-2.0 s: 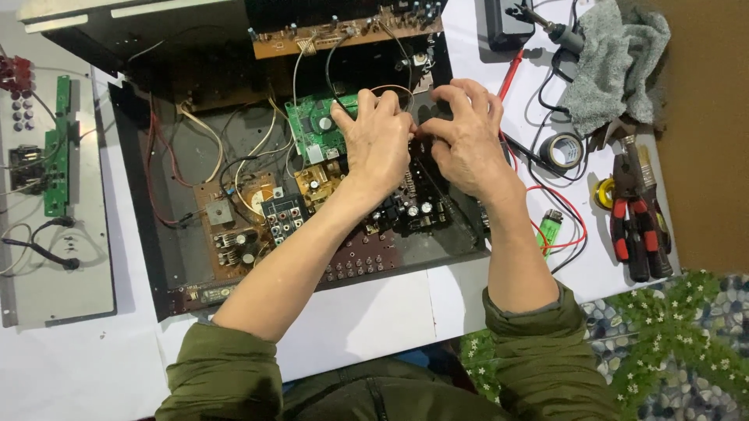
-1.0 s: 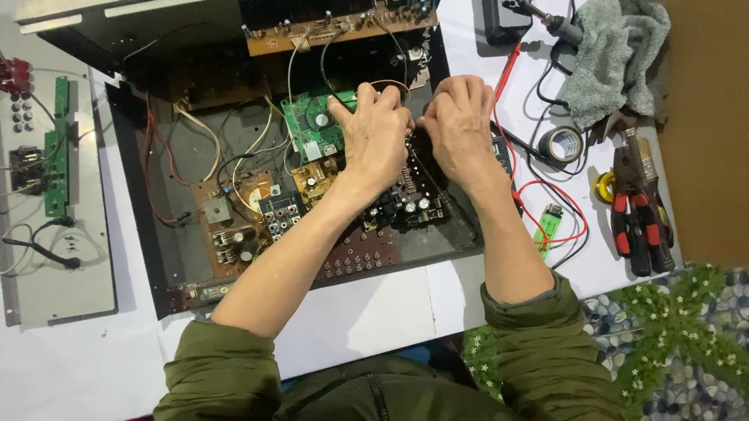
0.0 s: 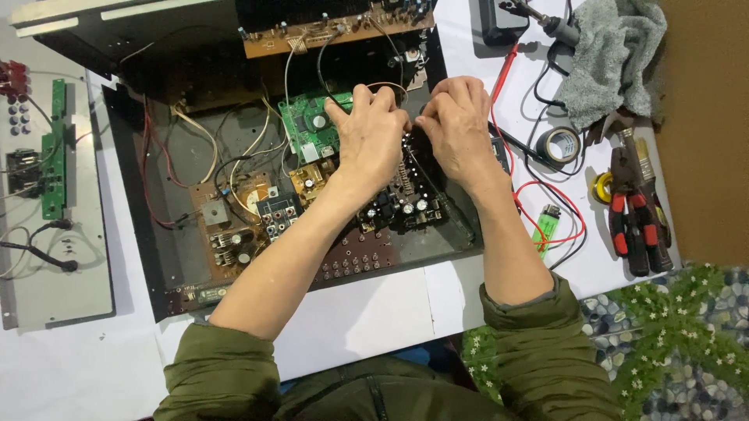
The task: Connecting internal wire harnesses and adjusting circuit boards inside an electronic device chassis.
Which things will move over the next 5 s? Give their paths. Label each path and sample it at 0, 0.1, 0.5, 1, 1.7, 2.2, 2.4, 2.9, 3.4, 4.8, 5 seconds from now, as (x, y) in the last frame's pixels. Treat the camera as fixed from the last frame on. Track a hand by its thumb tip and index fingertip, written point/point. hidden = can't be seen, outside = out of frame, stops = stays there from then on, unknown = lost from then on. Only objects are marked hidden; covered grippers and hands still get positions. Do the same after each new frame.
left hand: (393, 137)/(396, 135) (390, 140)/(395, 135) (392, 136)/(397, 134) (385, 133)/(392, 134) (405, 141)/(400, 139) (409, 132)/(396, 142) (407, 128)/(402, 134) (405, 129)/(398, 131) (408, 131)/(399, 131) (398, 129)/(394, 131) (398, 128)/(395, 129)
right hand: (418, 117)/(430, 117) (427, 116)/(428, 107) (427, 127)/(418, 110) (427, 124)/(430, 128) (419, 118)/(422, 120) (422, 114)/(423, 124) (419, 117)/(420, 125) (430, 144)/(427, 134) (422, 148)/(418, 134) (419, 143)/(419, 141) (418, 143)/(420, 141)

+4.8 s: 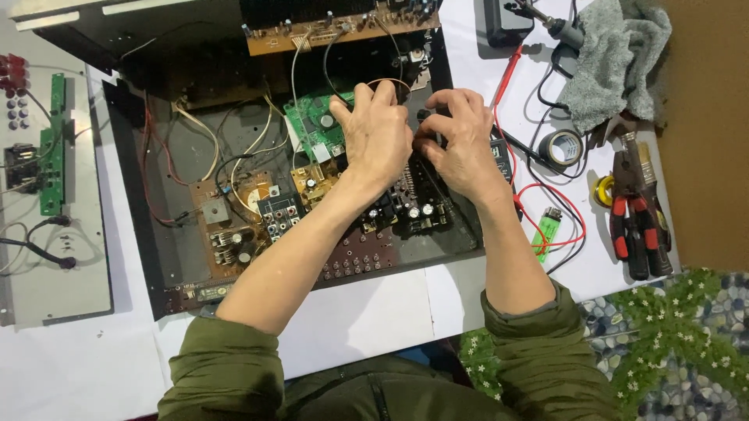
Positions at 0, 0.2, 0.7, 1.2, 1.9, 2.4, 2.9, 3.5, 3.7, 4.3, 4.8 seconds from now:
thin bare wire: (414, 137) (415, 137) (418, 130) (426, 124) (429, 115) (427, 118) (425, 136) (436, 132) (431, 129) (429, 133) (426, 142)
left hand: (400, 130)/(396, 131) (400, 128)/(398, 129) (398, 132)/(395, 132) (405, 144)/(408, 141) (410, 139)/(406, 139) (400, 132)/(407, 121) (403, 148)/(407, 139) stops
right hand: (421, 144)/(421, 142) (421, 144)/(423, 141) (430, 135)/(426, 127) (434, 121)/(434, 119) (443, 110)/(441, 113) (444, 116)/(444, 118) (435, 138)/(438, 138) (459, 128)/(459, 130) (452, 126)/(450, 128) (442, 132)/(440, 133) (438, 154)/(437, 155)

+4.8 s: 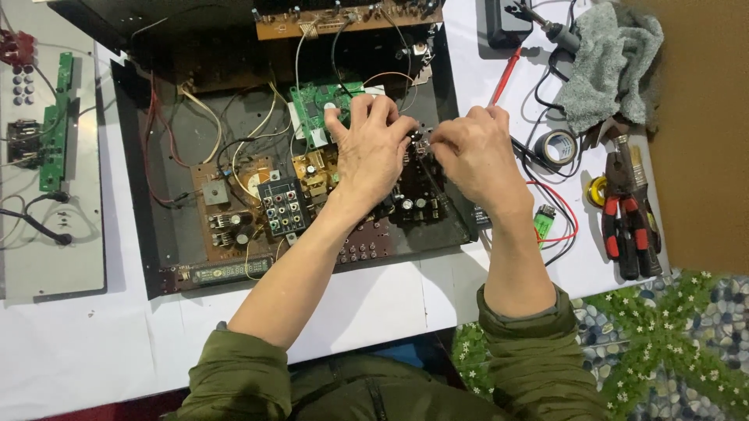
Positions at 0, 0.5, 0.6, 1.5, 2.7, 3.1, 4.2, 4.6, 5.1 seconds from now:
thin bare wire: (425, 133) (426, 123) (415, 127) (418, 130) (383, 184) (351, 243) (311, 238) (314, 243) (318, 233)
left hand: (403, 142)/(407, 133) (402, 141)/(404, 133) (403, 139)/(404, 132) (403, 138)/(405, 133) (376, 197)/(376, 196) (334, 253)/(333, 259) (306, 242)/(307, 250) (312, 246)/(310, 251) (321, 242)/(315, 232)
right hand: (436, 145)/(435, 147) (442, 123)/(440, 123) (425, 129)/(428, 127) (429, 134)/(429, 137) (400, 176)/(387, 175) (379, 235)/(368, 236) (318, 231)/(317, 233) (318, 235)/(312, 236) (320, 227)/(313, 229)

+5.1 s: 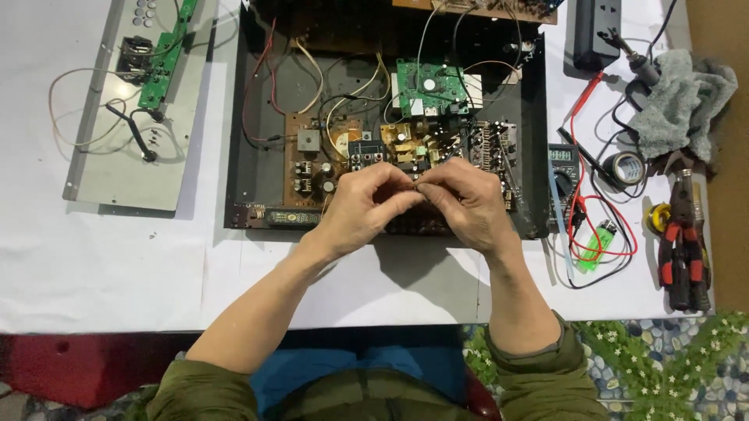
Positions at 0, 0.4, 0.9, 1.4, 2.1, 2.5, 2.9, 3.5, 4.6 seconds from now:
left hand: (418, 196)/(413, 186) (409, 191)/(403, 199) (400, 179)/(400, 186) (401, 182)/(402, 190) (411, 186)/(409, 186) (404, 183)/(404, 193) (395, 178)/(397, 185) (396, 188)/(400, 194) (385, 188)/(380, 194)
right hand: (421, 181)/(415, 182) (421, 187)/(413, 190) (428, 182)/(419, 183) (425, 181)/(417, 182) (427, 183)/(420, 186) (436, 182)/(429, 187) (453, 167)/(450, 165) (430, 194)/(427, 195) (454, 167)/(453, 170)

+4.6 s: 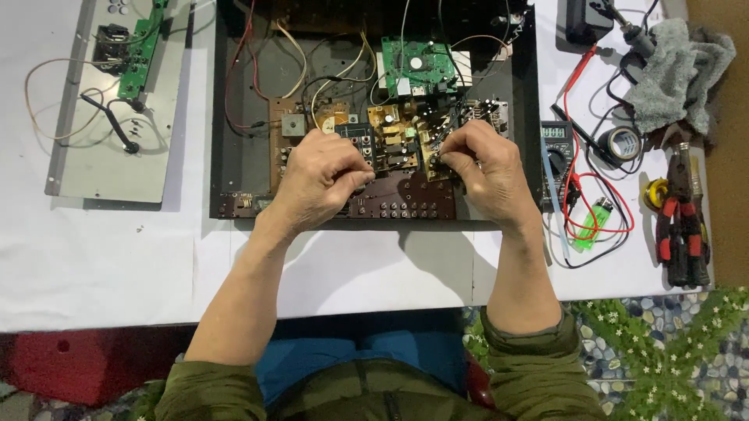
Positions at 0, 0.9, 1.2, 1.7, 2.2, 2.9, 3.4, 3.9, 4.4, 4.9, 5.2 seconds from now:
thin bare wire: (407, 167) (404, 157) (409, 167) (414, 157) (410, 175) (398, 175) (403, 157) (415, 155) (442, 172) (441, 174) (435, 171)
left hand: (371, 173)/(366, 178) (366, 150)/(359, 157) (386, 171)/(383, 163) (391, 167)/(385, 169) (404, 184)/(404, 184) (396, 171)/(397, 173) (379, 153)/(382, 158) (388, 164)/(386, 159) (421, 169)/(421, 167) stops
right hand: (441, 149)/(440, 151) (442, 151)/(441, 156) (434, 156)/(431, 159) (440, 146)/(439, 131) (420, 164)/(416, 164) (408, 172)/(397, 168) (426, 155)/(422, 152) (441, 149)/(440, 148) (463, 176)/(462, 178) (460, 181)/(458, 183) (448, 176)/(447, 178)

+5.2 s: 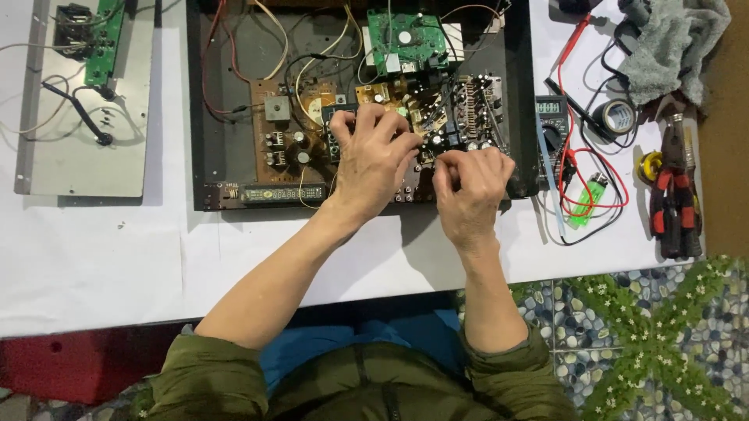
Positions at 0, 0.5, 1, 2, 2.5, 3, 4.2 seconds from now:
thin bare wire: (428, 152) (427, 155) (427, 156) (425, 161) (422, 174) (439, 187) (447, 171)
left hand: (414, 149)/(417, 144) (414, 150)/(413, 146) (413, 152)/(413, 147) (399, 157)/(413, 151) (388, 172)/(408, 179) (395, 171)/(402, 179) (391, 172)/(399, 179)
right hand: (442, 157)/(441, 159) (442, 159)/(439, 162) (440, 159)/(438, 161) (435, 173)/(433, 176) (425, 175)/(428, 178) (461, 200)/(463, 189) (479, 171)/(482, 176)

